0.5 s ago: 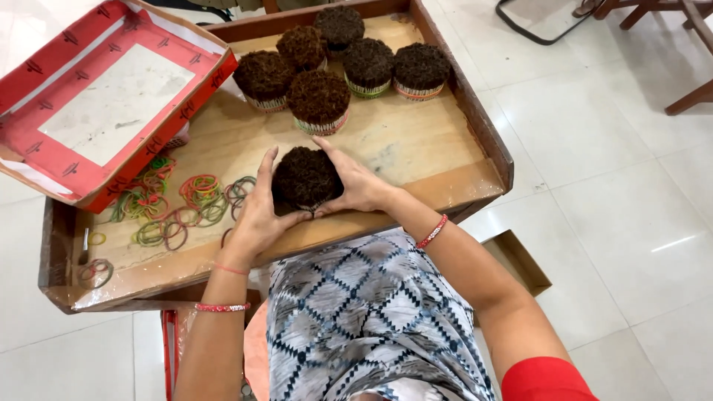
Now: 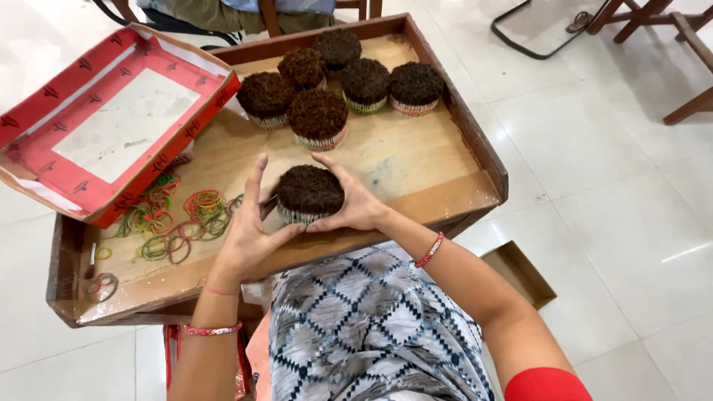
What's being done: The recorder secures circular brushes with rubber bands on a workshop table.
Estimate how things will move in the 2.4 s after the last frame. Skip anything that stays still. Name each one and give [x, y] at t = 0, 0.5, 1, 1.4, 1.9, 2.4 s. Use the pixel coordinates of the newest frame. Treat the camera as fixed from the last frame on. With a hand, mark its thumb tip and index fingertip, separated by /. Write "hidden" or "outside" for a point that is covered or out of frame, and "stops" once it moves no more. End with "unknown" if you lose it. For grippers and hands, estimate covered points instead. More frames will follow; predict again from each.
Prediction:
round dark brush bundle with white-green wrap: [309, 195] [325, 215] [328, 213] [332, 207] [351, 174] [305, 190]
left hand: [302, 228]/[258, 156] [314, 252]/[340, 217] [334, 245]/[339, 225] [321, 238]/[327, 228] [270, 230]/[269, 226] [277, 193]/[255, 167]
right hand: [311, 230]/[311, 153] [336, 232]/[316, 202] [349, 220]/[330, 216] [364, 212]/[324, 204] [365, 187]/[347, 159] [322, 225]/[350, 145]

